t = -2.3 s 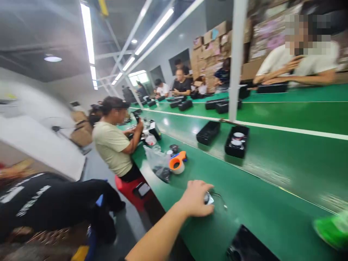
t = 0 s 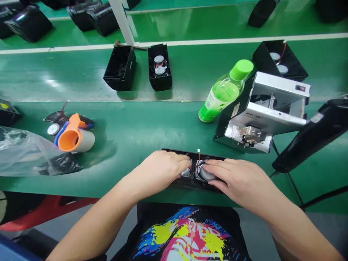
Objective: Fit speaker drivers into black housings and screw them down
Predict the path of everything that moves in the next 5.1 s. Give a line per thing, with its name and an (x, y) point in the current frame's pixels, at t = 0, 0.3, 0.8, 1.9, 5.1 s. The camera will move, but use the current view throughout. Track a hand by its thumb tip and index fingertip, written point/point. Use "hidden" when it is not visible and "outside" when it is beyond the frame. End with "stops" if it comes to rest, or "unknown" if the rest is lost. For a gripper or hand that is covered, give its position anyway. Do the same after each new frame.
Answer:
black electric screwdriver: (313, 135) (313, 135) (313, 135) (313, 135) (307, 159)
left hand: (182, 171)/(189, 169) (178, 171)/(189, 166) (180, 171)/(187, 165) (177, 172)/(188, 165) (205, 180)/(203, 165)
right hand: (213, 178)/(204, 169) (212, 179)/(203, 168) (210, 180)/(202, 168) (208, 178)/(203, 168) (232, 204)/(236, 141)

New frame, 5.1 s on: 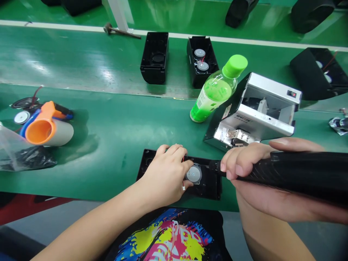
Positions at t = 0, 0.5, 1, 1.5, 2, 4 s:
black electric screwdriver: (296, 174) (309, 177) hidden hidden hidden (253, 185)
left hand: (190, 182)/(190, 167) (191, 182)/(190, 167) (191, 181)/(191, 166) (193, 183)/(193, 168) (193, 184)/(194, 169) (199, 188)/(196, 169)

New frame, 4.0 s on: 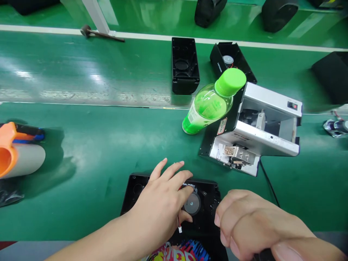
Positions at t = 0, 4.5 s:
left hand: (196, 216)/(192, 192) (190, 206)/(188, 189)

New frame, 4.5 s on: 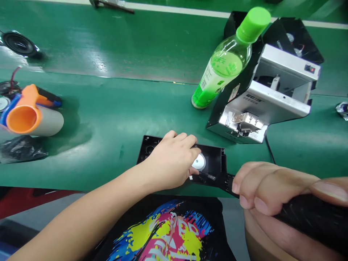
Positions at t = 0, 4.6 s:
left hand: (196, 169)/(194, 156) (161, 159)/(165, 140)

